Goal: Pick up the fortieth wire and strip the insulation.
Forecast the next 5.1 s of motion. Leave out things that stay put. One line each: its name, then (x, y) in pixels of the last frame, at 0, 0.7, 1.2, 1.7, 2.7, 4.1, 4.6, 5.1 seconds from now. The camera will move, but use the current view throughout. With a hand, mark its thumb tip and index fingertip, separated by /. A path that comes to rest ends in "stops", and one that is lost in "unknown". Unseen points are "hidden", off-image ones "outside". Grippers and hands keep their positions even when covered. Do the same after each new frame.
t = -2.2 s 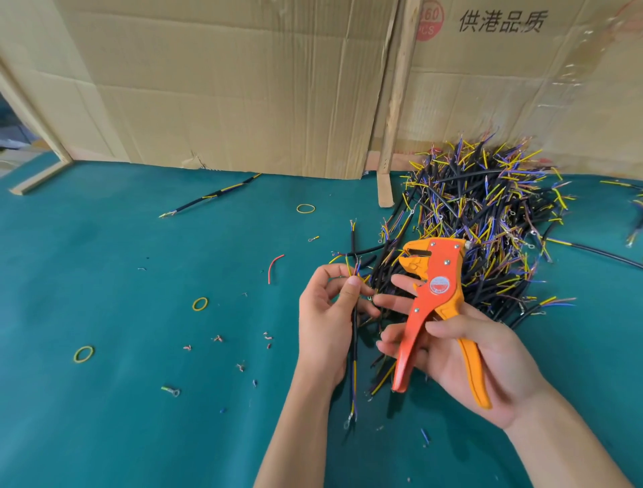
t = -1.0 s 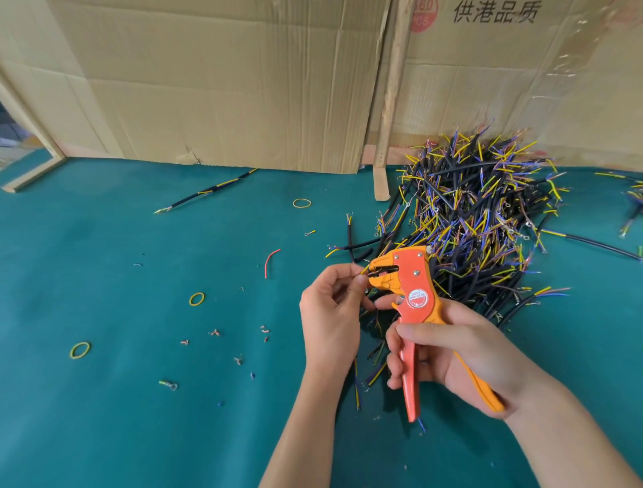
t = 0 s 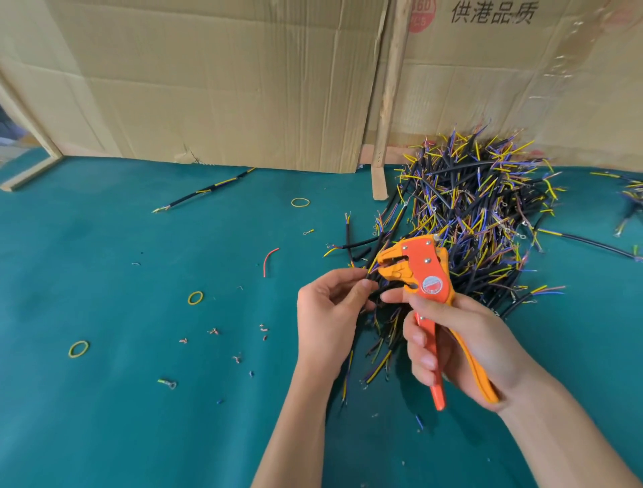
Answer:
orange and red wire stripper: (431, 297) (429, 304) (426, 306) (424, 306) (437, 311) (472, 281) (414, 309) (364, 334)
short black cable with colored leads: (355, 337) (347, 342) (346, 345) (345, 344) (345, 347) hidden hidden hidden
short black cable with colored leads: (187, 197) (187, 197) (187, 197) (187, 197) (187, 197) (187, 197) (187, 197) (213, 243)
left hand: (366, 284)/(368, 277) (364, 286)/(376, 282) (363, 275)/(371, 288) (360, 277)/(363, 277) (366, 282)/(374, 292) (400, 237)/(403, 222) (188, 223)/(180, 209) (202, 270)/(215, 267)
right hand: (399, 305)/(379, 300) (404, 329)/(383, 316) (404, 328)/(383, 319) (401, 327)/(380, 317) (420, 339)/(393, 330) (443, 290)/(409, 272) unknown

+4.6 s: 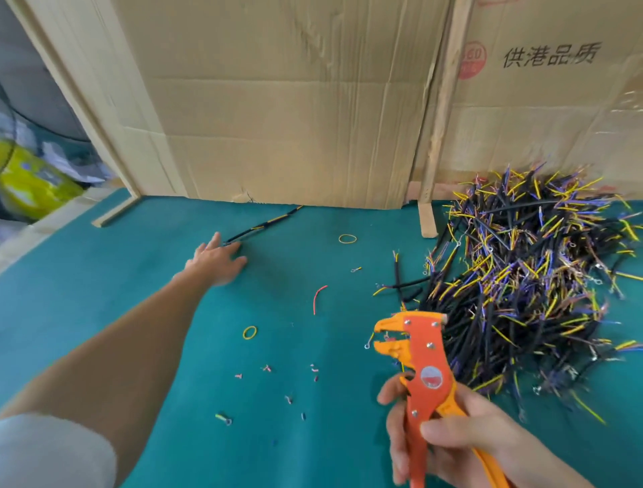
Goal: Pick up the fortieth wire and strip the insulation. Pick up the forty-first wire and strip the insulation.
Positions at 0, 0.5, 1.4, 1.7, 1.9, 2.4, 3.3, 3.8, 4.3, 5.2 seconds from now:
orange and red wire stripper: (478, 365) (421, 387) (427, 393) (486, 355) (498, 345) (492, 345) (497, 348) (512, 342) (527, 335) (521, 340)
short black cable with colored leads: (246, 232) (269, 282) (338, 389) (388, 354) (390, 354) (389, 347) (389, 348) (387, 328) (426, 314) (406, 333)
left hand: (242, 258)/(235, 244) (257, 306)/(268, 304) (332, 332)/(325, 326) (386, 311)/(399, 309) (390, 315)/(398, 311) (390, 308)/(394, 303) (386, 299)/(386, 300) (361, 308)/(358, 297) (440, 324)/(452, 315) (419, 314)/(436, 298)

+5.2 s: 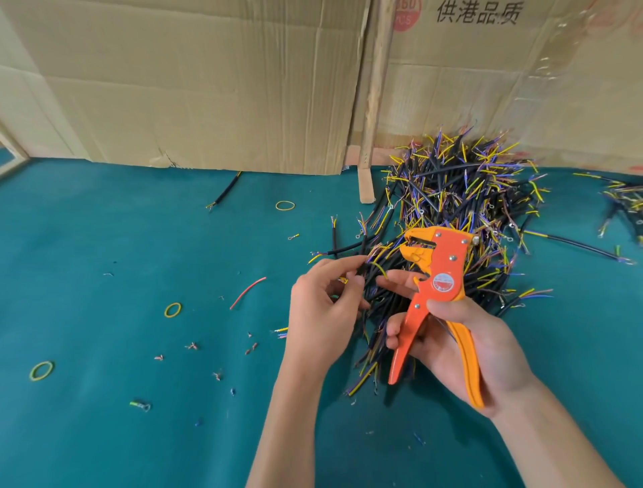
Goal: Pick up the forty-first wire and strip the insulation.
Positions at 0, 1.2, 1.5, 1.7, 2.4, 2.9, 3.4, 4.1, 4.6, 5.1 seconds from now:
orange and red wire stripper: (441, 294) (402, 313) (423, 299) (431, 299) (411, 306) (439, 293) (429, 301) (423, 305) stops
short black cable with colored leads: (337, 297) (306, 317) (321, 321) (338, 321) (329, 311) (339, 308) (335, 319) (339, 312) (332, 307) (331, 309)
left hand: (352, 277)/(368, 260) (316, 269)/(323, 271) (334, 285)/(349, 279) (357, 293)/(376, 288) (353, 271)/(355, 257) (365, 292)/(375, 265) (371, 296)/(380, 264) (370, 301)/(375, 274) (369, 297)/(361, 285) (368, 286)/(366, 272)
right hand: (425, 314)/(385, 282) (382, 333)/(350, 300) (394, 326)/(367, 282) (398, 325)/(376, 281) (378, 335)/(357, 287) (404, 318)/(385, 274) (402, 330)/(375, 287) (392, 335)/(373, 293) (394, 332)/(374, 291) (393, 331)/(374, 285)

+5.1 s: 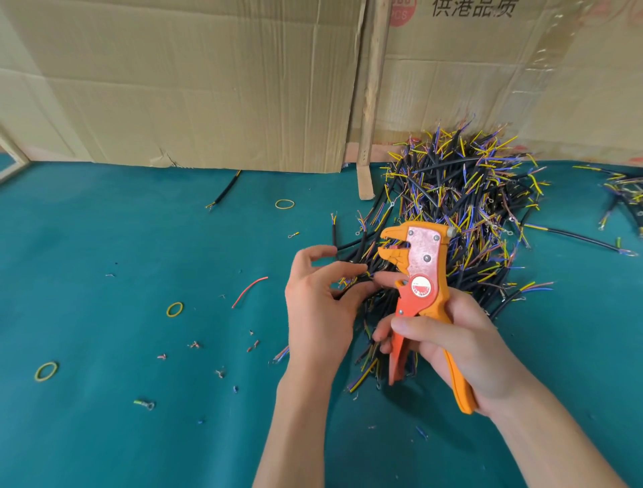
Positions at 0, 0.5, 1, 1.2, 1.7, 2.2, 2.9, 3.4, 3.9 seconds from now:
orange and red wire stripper: (421, 296) (418, 298) (438, 284) (420, 296) (409, 302) (424, 296) (454, 281) (429, 291) (410, 301)
short black cable with colored leads: (332, 305) (325, 307) (316, 296) (312, 296) (325, 296) (335, 299) (346, 307) (331, 314) (326, 320)
left hand: (369, 281)/(365, 267) (363, 276)/(359, 270) (334, 265)/(340, 257) (324, 260)/(331, 254) (346, 267)/(351, 257) (354, 274)/(362, 265) (370, 285)/(390, 275) (371, 271)/(371, 285) (359, 268)/(357, 263)
right hand: (393, 325)/(373, 279) (386, 324)/(369, 282) (413, 287)/(388, 267) (397, 293)/(369, 277) (374, 350)/(364, 321) (369, 315)/(408, 325) (416, 304)/(392, 274) (389, 319)/(377, 277) (379, 333)/(367, 288)

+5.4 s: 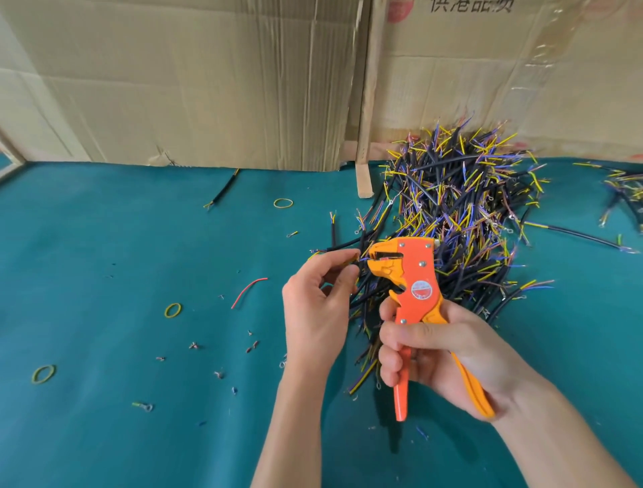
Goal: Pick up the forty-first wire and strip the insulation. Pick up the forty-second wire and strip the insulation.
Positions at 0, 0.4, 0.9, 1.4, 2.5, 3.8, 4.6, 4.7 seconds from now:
orange and red wire stripper: (421, 301) (424, 296) (451, 284) (386, 317) (373, 326) (458, 282) (426, 293) (433, 289)
short black cable with colored leads: (323, 302) (327, 300) (358, 252) hidden hidden hidden hidden hidden
short black cable with colored leads: (222, 189) (222, 189) (222, 189) (222, 189) (258, 282) (361, 273) (339, 301) (337, 300)
left hand: (351, 270)/(359, 254) (355, 271)/(366, 256) (354, 252)/(340, 228) (249, 216)/(244, 208) (264, 274)/(243, 287) (369, 285)/(385, 276) (361, 278)/(370, 273) (363, 278)/(372, 271)
right hand: (381, 336)/(376, 320) (367, 307)/(416, 333) (423, 308)/(403, 289) (351, 366)/(334, 339) (339, 367)/(319, 343) (441, 294)/(387, 274) (398, 310)/(376, 275) (405, 305)/(383, 270)

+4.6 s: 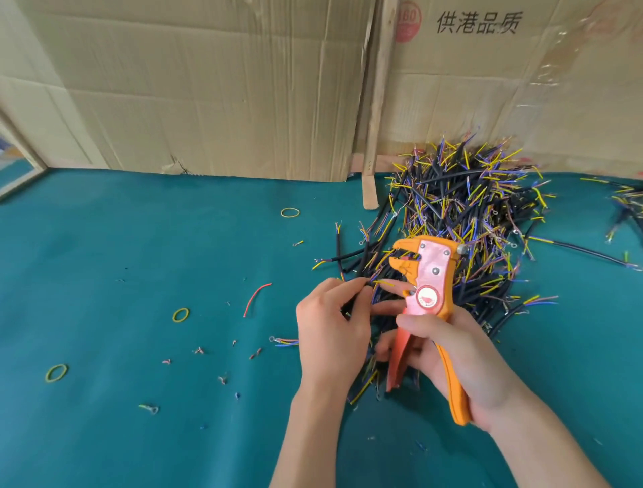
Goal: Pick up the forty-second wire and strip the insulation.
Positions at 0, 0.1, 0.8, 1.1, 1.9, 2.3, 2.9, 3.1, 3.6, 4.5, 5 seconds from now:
orange and red wire stripper: (427, 306) (434, 303) (420, 312) (417, 315) (429, 306) (425, 309) (441, 300) (424, 309) (432, 312) (414, 314) (422, 313)
short black cable with colored leads: (342, 312) (340, 311) (339, 315) (336, 314) (336, 320) (338, 323) (323, 308) stops
left hand: (365, 289)/(373, 285) (366, 289)/(375, 283) (384, 282)/(380, 292) (375, 283)/(379, 283) (376, 296)/(379, 298) (372, 295)/(383, 290) (345, 282)/(353, 271) (347, 283)/(355, 271) (352, 285)/(361, 274) (345, 281)/(356, 271) (349, 288)/(364, 279)
right hand: (399, 322)/(379, 287) (407, 317)/(385, 282) (392, 324)/(372, 307) (390, 326)/(368, 295) (397, 328)/(379, 282) (393, 327)/(378, 283) (419, 320)/(391, 292) (404, 314)/(375, 307) (400, 339)/(387, 332) (381, 338)/(372, 325) (389, 340)/(385, 329)

